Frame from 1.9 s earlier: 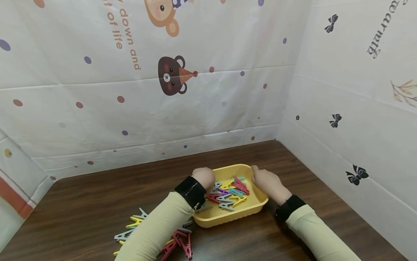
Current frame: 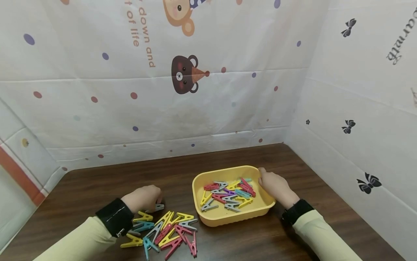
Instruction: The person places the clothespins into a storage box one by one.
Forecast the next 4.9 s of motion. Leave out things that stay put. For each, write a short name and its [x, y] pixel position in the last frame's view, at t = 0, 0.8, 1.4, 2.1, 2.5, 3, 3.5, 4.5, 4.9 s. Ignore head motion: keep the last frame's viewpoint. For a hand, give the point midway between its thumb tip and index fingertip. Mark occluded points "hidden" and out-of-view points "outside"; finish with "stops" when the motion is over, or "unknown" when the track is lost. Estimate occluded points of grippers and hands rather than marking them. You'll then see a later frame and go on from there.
grey clothespin: [157, 207] [203, 157] [236, 169] hidden hidden hidden hidden [219, 208] [219, 208]
left hand: [154, 210] [202, 163] [237, 173] [226, 198] [222, 204] [220, 207] [221, 205] [217, 192] [186, 211]

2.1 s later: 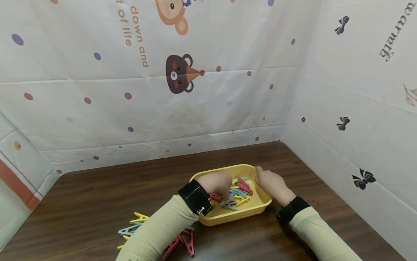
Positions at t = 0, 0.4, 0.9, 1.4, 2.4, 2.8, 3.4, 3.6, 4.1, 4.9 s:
yellow clothespin: [182, 218] [182, 218] [182, 218] [182, 218] [182, 218] [182, 218] [182, 218] [185, 219] [184, 219] [179, 203]
left hand: [223, 197] [219, 204] [217, 207] [218, 204] [214, 191] [183, 212] [183, 222] [184, 224] [182, 223] [181, 208]

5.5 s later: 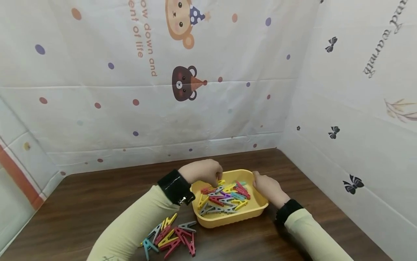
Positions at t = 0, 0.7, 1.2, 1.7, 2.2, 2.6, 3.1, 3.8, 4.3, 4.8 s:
yellow clothespin: [220, 183] [237, 186] [237, 189] [234, 189] [231, 188] stops
yellow clothespin: hidden [144, 218] [144, 218] [144, 218] [144, 218] [144, 218] [144, 218] [148, 217] [151, 212] [162, 193]
left hand: [217, 187] [235, 190] [235, 192] [232, 191] [232, 192] [217, 182] [180, 200] [148, 221] [152, 216] [162, 200]

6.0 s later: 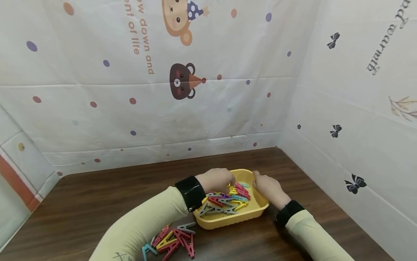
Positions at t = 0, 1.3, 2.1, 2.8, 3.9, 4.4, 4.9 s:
yellow clothespin: [232, 188] [236, 198] [231, 198] stops
red clothespin: [189, 246] [189, 246] [189, 246] hidden [193, 251] [200, 214] [223, 162]
left hand: [232, 193] [239, 203] [221, 200] outside [194, 260] [200, 220] [228, 170]

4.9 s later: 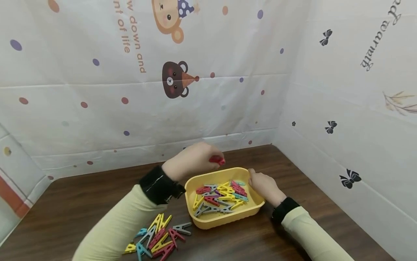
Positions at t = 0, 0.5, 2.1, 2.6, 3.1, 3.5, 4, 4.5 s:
red clothespin: [217, 160] [223, 177] [208, 190] stops
left hand: [222, 168] [225, 179] [217, 183] [196, 200] unknown

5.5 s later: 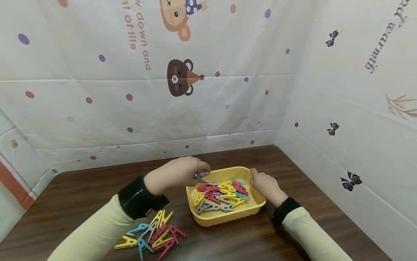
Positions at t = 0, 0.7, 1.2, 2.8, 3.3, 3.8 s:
grey clothespin: [201, 177] [231, 186] hidden [222, 206] stops
left hand: [206, 181] [236, 193] [229, 206] [190, 238] [183, 245] [185, 243]

